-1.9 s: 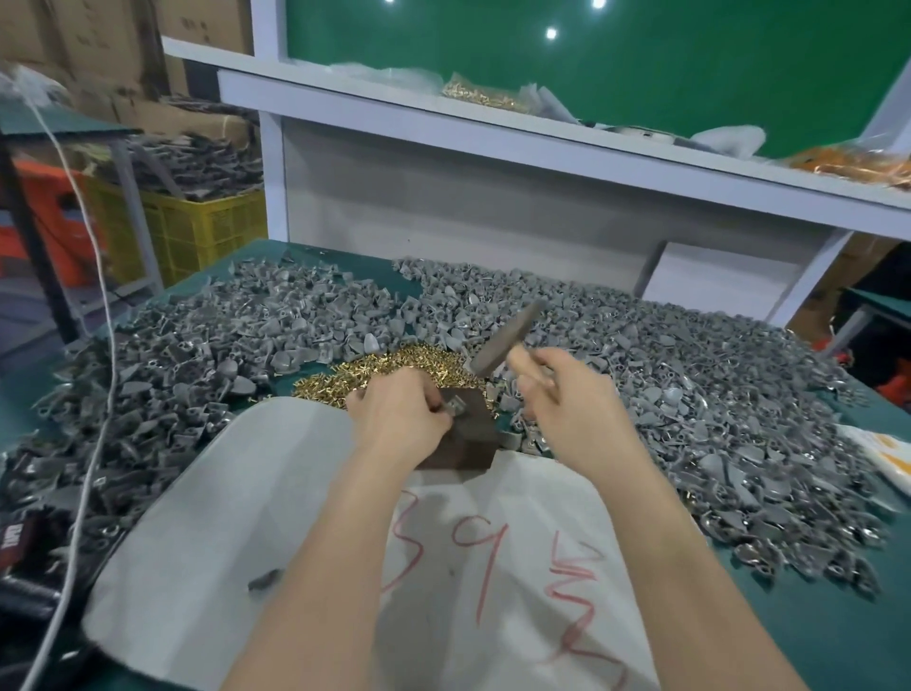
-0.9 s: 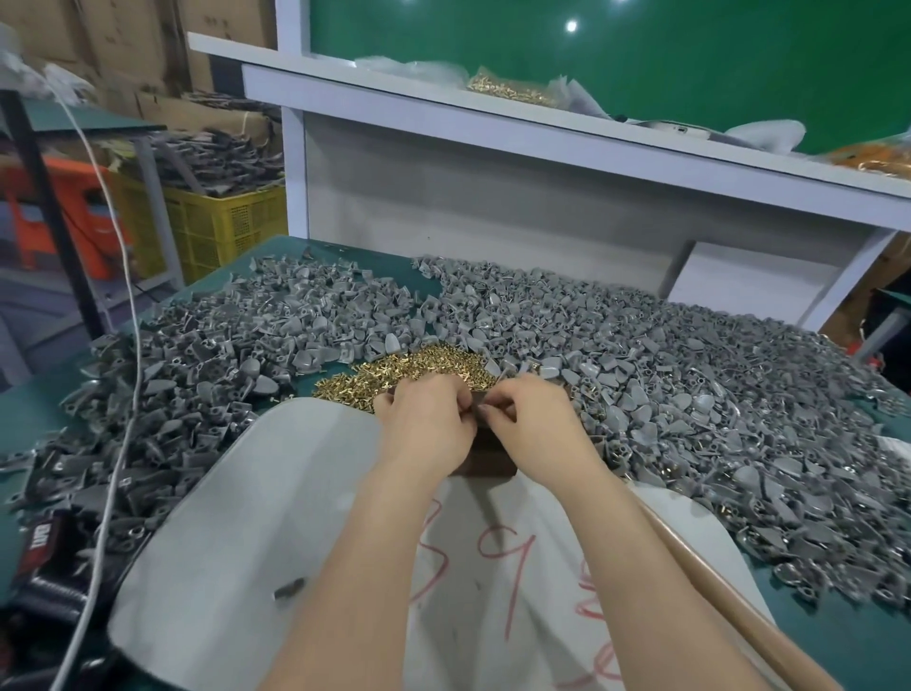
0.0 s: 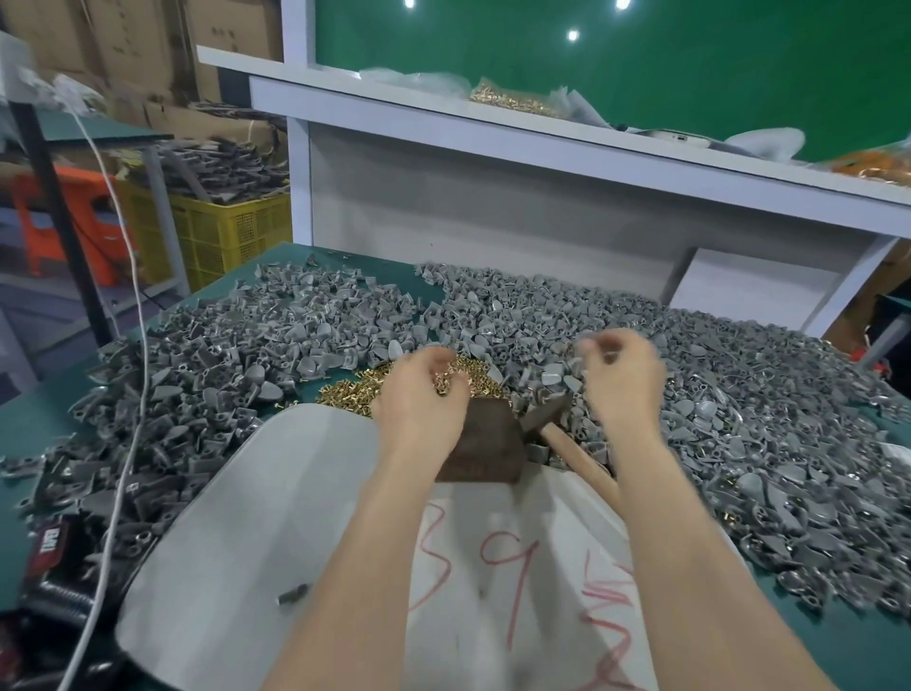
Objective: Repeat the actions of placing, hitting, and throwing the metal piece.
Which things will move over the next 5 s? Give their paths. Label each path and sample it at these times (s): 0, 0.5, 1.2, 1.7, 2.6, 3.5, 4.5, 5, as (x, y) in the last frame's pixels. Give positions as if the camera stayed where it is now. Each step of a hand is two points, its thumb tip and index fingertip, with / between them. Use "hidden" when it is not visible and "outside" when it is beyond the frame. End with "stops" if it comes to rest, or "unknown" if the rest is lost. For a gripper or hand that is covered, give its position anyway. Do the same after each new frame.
small grey metal piece: hidden hidden (366, 355) (359, 353) (348, 353) (392, 341) (459, 360) (482, 407)
left hand: (462, 366)/(460, 350) (353, 361)/(344, 342) (361, 357)/(353, 339) (352, 362)/(342, 344) (349, 363)/(339, 343) (392, 344)/(392, 330) (451, 362)/(458, 350) (467, 404)/(484, 391)
right hand: (578, 338)/(584, 331) (373, 366)/(381, 354) (375, 368)/(395, 351) (381, 372)/(362, 344) (416, 347)/(401, 348) (455, 350)/(448, 349) (479, 349)/(476, 342) (492, 401)/(485, 399)

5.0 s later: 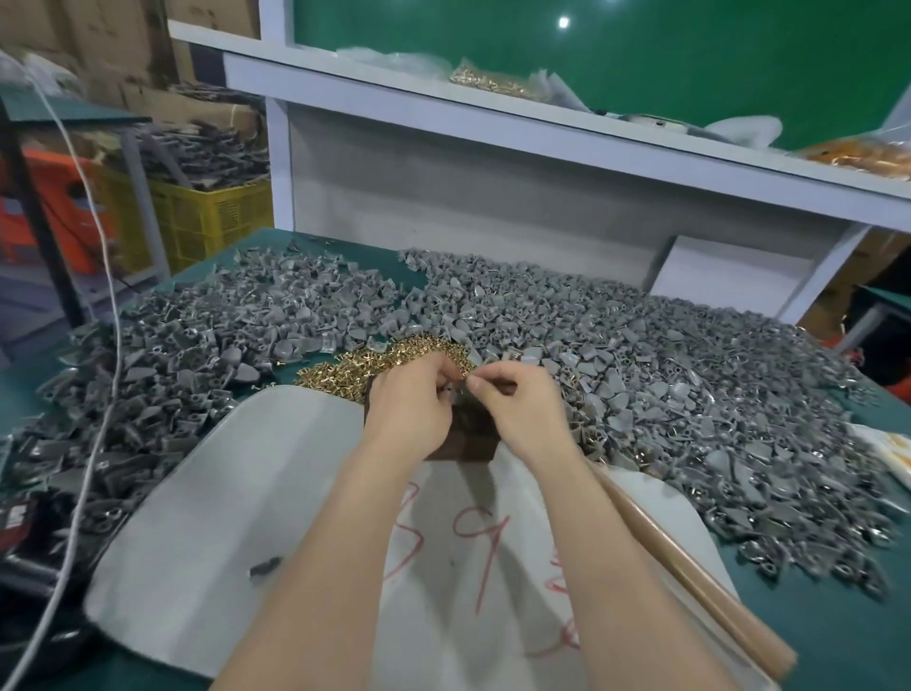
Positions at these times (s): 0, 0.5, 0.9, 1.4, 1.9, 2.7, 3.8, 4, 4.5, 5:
wooden-handled hammer: (655, 536) (655, 536) (655, 536) (655, 536) (554, 356) (529, 310) (595, 464) stops
small grey metal piece: (458, 388) (447, 391) (447, 393) (453, 398) (458, 398) (458, 397) (538, 304) hidden hidden hidden
left hand: (443, 385)/(460, 372) (430, 380)/(441, 379) (430, 381)/(439, 383) (431, 381)/(442, 387) (442, 389)/(446, 391) (444, 391)/(443, 396) (379, 323)/(375, 305) (320, 336)/(305, 321) (330, 335)/(315, 318) (318, 337)/(304, 322)
right hand: (469, 381)/(462, 380) (456, 382)/(451, 385) (457, 374)/(453, 375) (492, 374)/(498, 368) (552, 372)/(563, 371) (527, 336)/(524, 293) (514, 301)/(538, 282) (413, 330)/(399, 312) (411, 331)/(403, 327) (390, 347)/(383, 347)

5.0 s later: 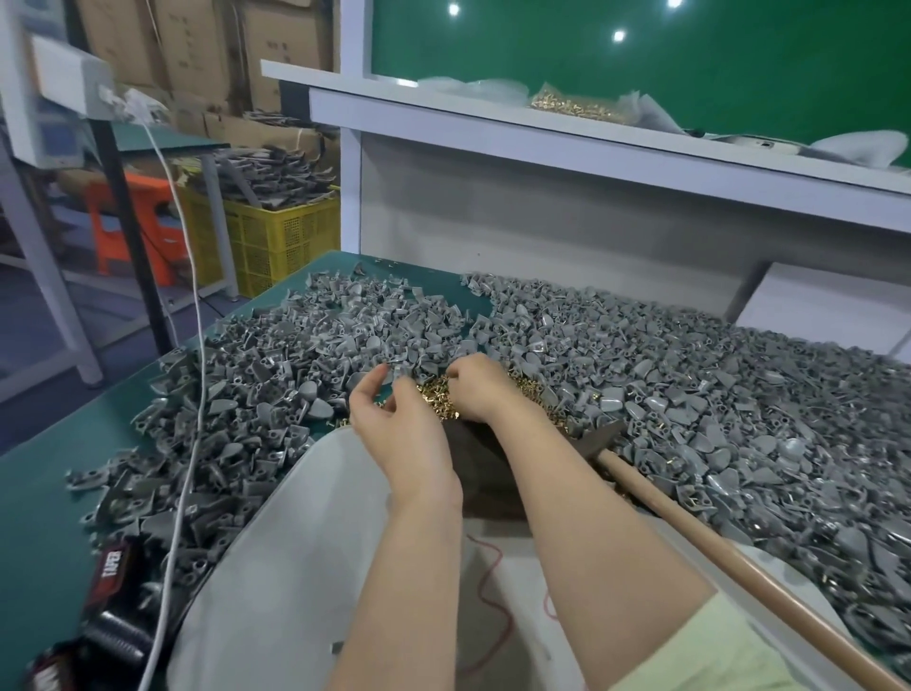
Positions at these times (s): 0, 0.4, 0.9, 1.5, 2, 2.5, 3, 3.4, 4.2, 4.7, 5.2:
small grey metal piece: hidden (463, 356) (533, 373) (514, 369) (512, 370) (472, 369) (489, 372) (497, 396) (511, 438) (533, 449) (534, 452)
left hand: (399, 379)/(384, 363) (404, 376)/(389, 358) (496, 365)/(515, 361) (504, 366)/(507, 364) (492, 363)/(507, 368) (477, 373)/(472, 355) (492, 368)/(491, 366) (499, 411)/(513, 407) (493, 430)/(501, 406) (521, 436)/(524, 446) (521, 434)/(525, 450)
right hand: (461, 383)/(452, 381) (450, 352)/(452, 352) (506, 385)/(504, 378) (523, 361)/(512, 370) (520, 386)/(520, 370) (533, 360)/(520, 351) (502, 413)/(517, 400) (510, 416)/(518, 412) (530, 380)/(523, 378) (534, 438)/(531, 441) (538, 440)/(538, 451)

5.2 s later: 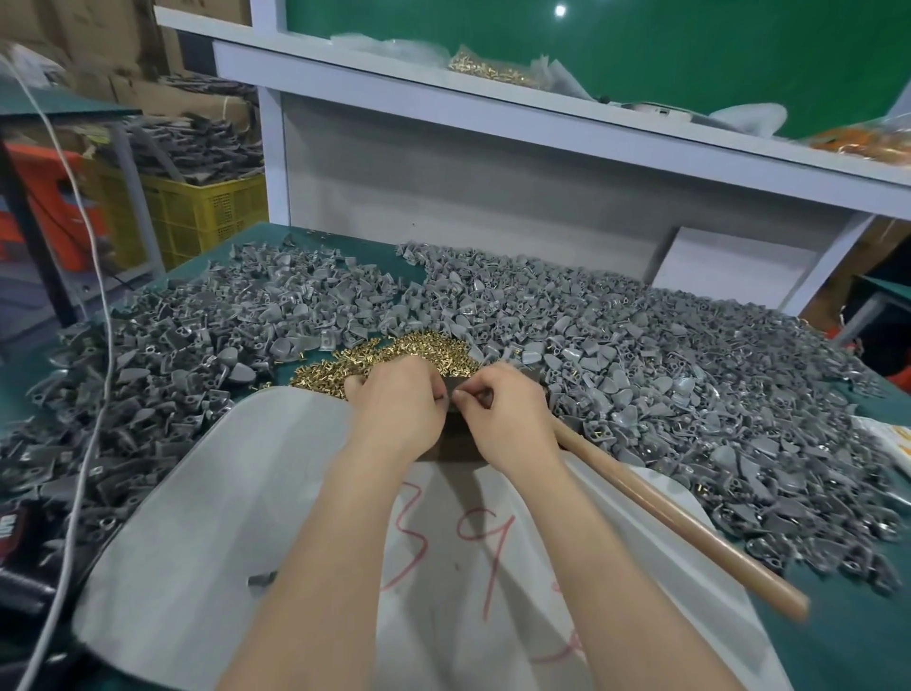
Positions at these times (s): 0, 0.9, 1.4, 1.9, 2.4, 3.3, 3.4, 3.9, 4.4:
wooden-handled hammer: (648, 497) (539, 412) (551, 354) (520, 329) (504, 347) (535, 407) (525, 406) (644, 474) (644, 474)
left hand: (441, 383)/(444, 397) (440, 387)/(443, 398) (441, 388)/(444, 394) (438, 393)/(441, 401) (439, 391)/(439, 397) (439, 386)/(445, 392) (444, 384)/(448, 389) (353, 312)/(360, 296) (283, 348)/(268, 329)
right hand: (457, 387)/(456, 397) (525, 398)/(542, 405) (554, 380)/(558, 347) (527, 359)/(519, 307) (524, 362)/(515, 313) (529, 403)/(533, 422) (532, 398)/(541, 397) (528, 302)/(568, 265) (322, 348)/(323, 345)

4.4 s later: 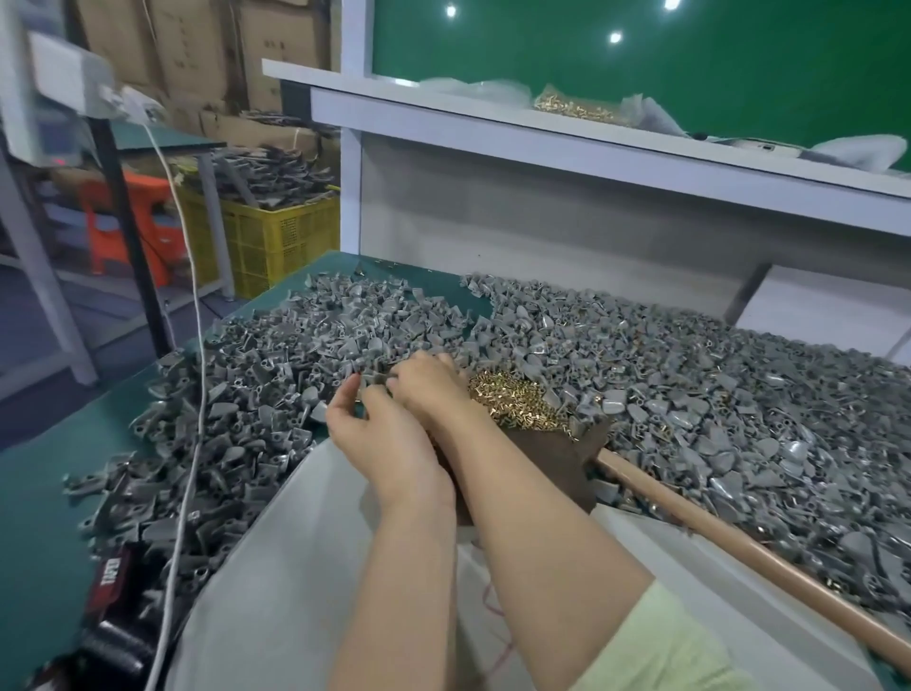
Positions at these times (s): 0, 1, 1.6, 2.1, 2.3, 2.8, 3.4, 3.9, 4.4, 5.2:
small grey metal piece: hidden (515, 366) (465, 369) (484, 375) (494, 382) (548, 443) stops
left hand: (369, 393)/(355, 373) (499, 375)/(506, 362) (463, 371)/(463, 367) (475, 378)/(478, 369) (482, 381)/(485, 375) (533, 435)/(543, 435) (526, 436)/(539, 438) (526, 438)/(536, 438) (522, 441)/(534, 438) (522, 444)/(538, 446)
right hand: (397, 387)/(395, 381) (527, 364)/(526, 357) (498, 416)/(511, 417) (495, 406)/(498, 406) (502, 383)/(504, 388) (552, 439)/(547, 438) (553, 435)/(554, 446) (552, 436)/(553, 447) (561, 438)/(554, 438) (548, 437)/(542, 439)

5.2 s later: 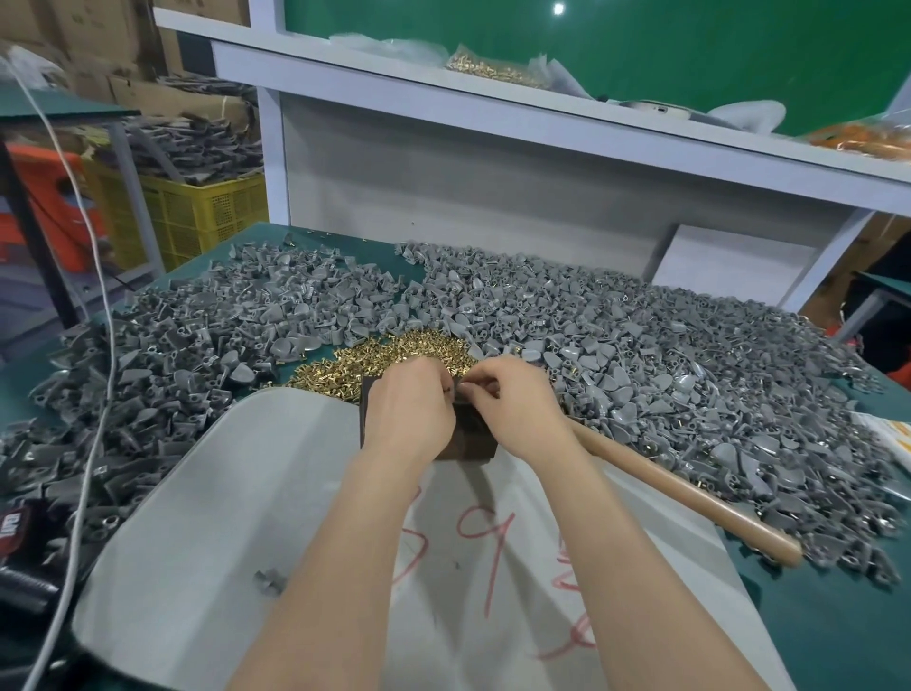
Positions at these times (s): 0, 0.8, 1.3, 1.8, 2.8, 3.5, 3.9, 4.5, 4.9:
wooden-handled hammer: (649, 474) (649, 474) (649, 474) (639, 467) (496, 371) (500, 367) (518, 331) (541, 391) (504, 394)
small grey metal piece: (455, 389) (457, 387) (457, 387) (464, 394) (452, 394) (459, 391) (461, 389) (462, 392) (499, 348)
left hand: (437, 388)/(452, 390) (441, 384)/(443, 385) (444, 380)/(444, 383) (442, 385)/(447, 385) (439, 390)/(443, 394) (444, 391)/(447, 395) (445, 391)/(445, 392) (439, 383)/(448, 382) (450, 358)/(453, 342)
right hand: (461, 381)/(457, 384) (472, 383)/(465, 385) (466, 377)/(464, 384) (538, 417)/(550, 409) (503, 382)/(492, 340) (507, 378)/(498, 334) (526, 351)/(525, 303) (539, 397)/(538, 418) (497, 341)/(491, 341)

